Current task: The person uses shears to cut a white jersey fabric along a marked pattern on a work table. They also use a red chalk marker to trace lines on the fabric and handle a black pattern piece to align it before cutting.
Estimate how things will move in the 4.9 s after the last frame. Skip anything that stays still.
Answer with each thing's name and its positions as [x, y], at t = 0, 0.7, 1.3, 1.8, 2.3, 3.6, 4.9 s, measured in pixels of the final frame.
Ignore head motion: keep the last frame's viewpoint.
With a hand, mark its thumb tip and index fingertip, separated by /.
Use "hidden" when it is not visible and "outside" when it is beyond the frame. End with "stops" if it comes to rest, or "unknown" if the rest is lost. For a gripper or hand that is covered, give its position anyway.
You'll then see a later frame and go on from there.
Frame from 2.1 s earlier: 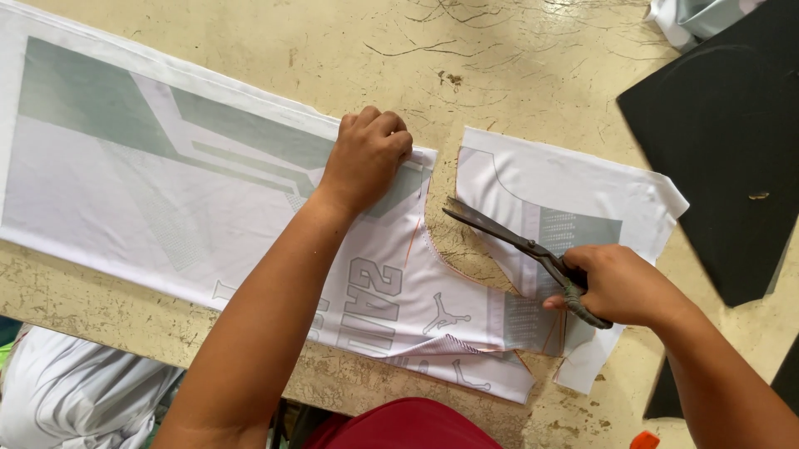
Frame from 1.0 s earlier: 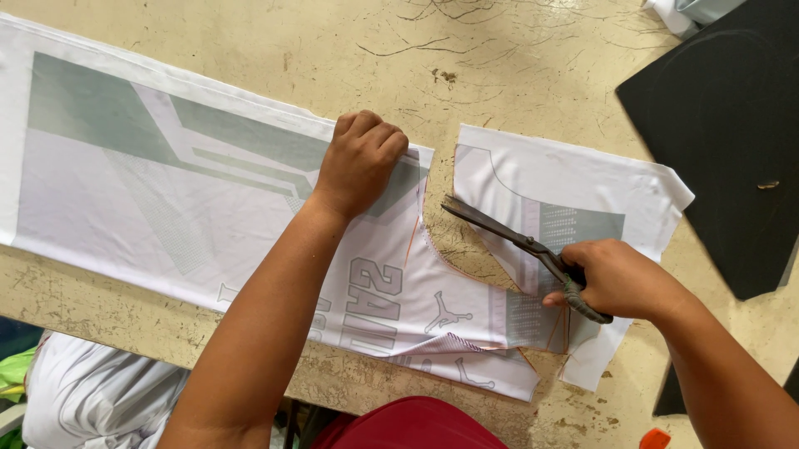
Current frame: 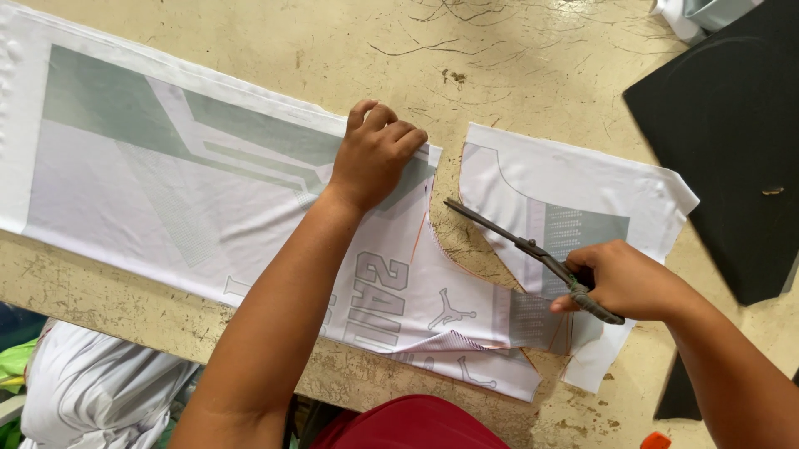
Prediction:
large dark metal shears: [534, 251] [528, 220] [532, 212] [484, 188] [474, 184] [363, 156] [254, 125]
white printed jersey fabric: [262, 206] [246, 210] [239, 218] [227, 212] stops
left hand: [397, 131]/[414, 145] [393, 185]/[387, 169] [370, 204]/[357, 167] [152, 253]/[104, 239] [118, 243]/[68, 230] [110, 241]/[74, 235] [112, 241]/[67, 239]
right hand: [548, 312]/[593, 289] [541, 275]/[573, 265] [556, 265]/[581, 249] [508, 241]/[540, 215] [499, 241]/[527, 218] [392, 207]/[408, 190] [292, 175]/[307, 159]

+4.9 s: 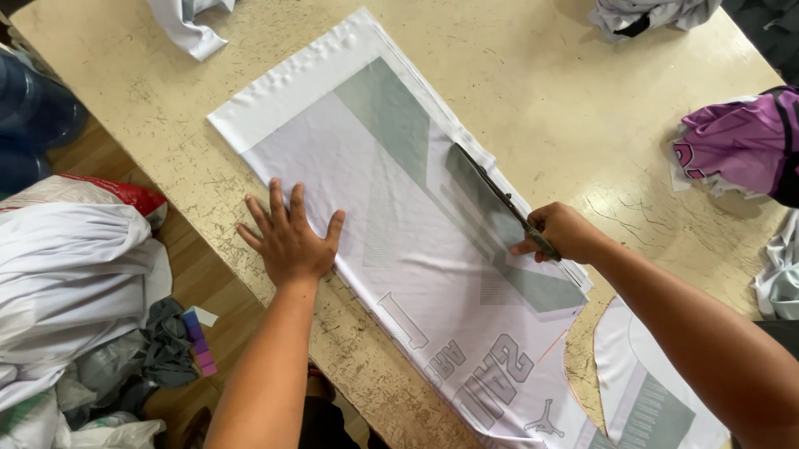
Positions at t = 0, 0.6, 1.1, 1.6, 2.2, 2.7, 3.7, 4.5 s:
large dark metal shears: [507, 202] [482, 171] [455, 135] [435, 114] [424, 102] [412, 91] [363, 274] [175, 277]
left hand: [341, 213]/[300, 188] [341, 214]/[298, 188] [340, 214]/[297, 187] [339, 213]/[296, 186] [338, 215]/[295, 185] [339, 214]/[294, 184] [271, 231]/[268, 183] [209, 124]/[217, 112]
right hand: [513, 251]/[531, 247] [487, 218]/[504, 211] [460, 179]/[480, 179] [438, 155]/[458, 155] [423, 140]/[444, 141] [416, 134]/[433, 123] [331, 319]/[345, 329] [139, 290]/[148, 310]

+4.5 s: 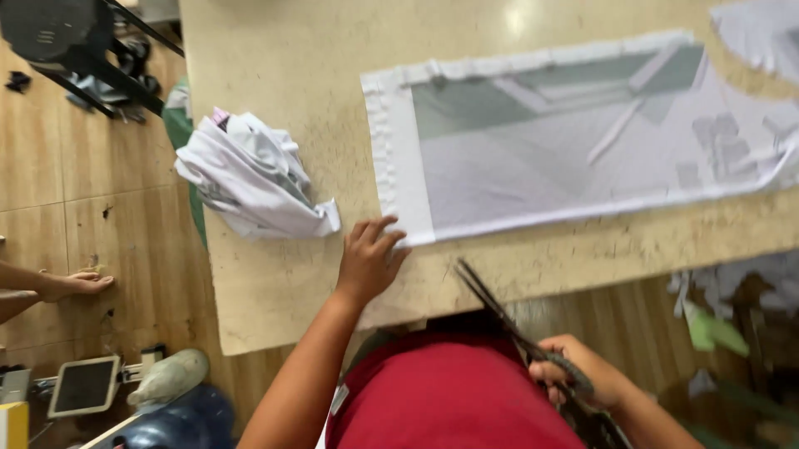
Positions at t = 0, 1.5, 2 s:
large dark metal shears: [522, 339] [441, 272] [433, 240]
right hand: [527, 366]/[539, 372] [423, 313]/[440, 319] [414, 275]/[433, 275]

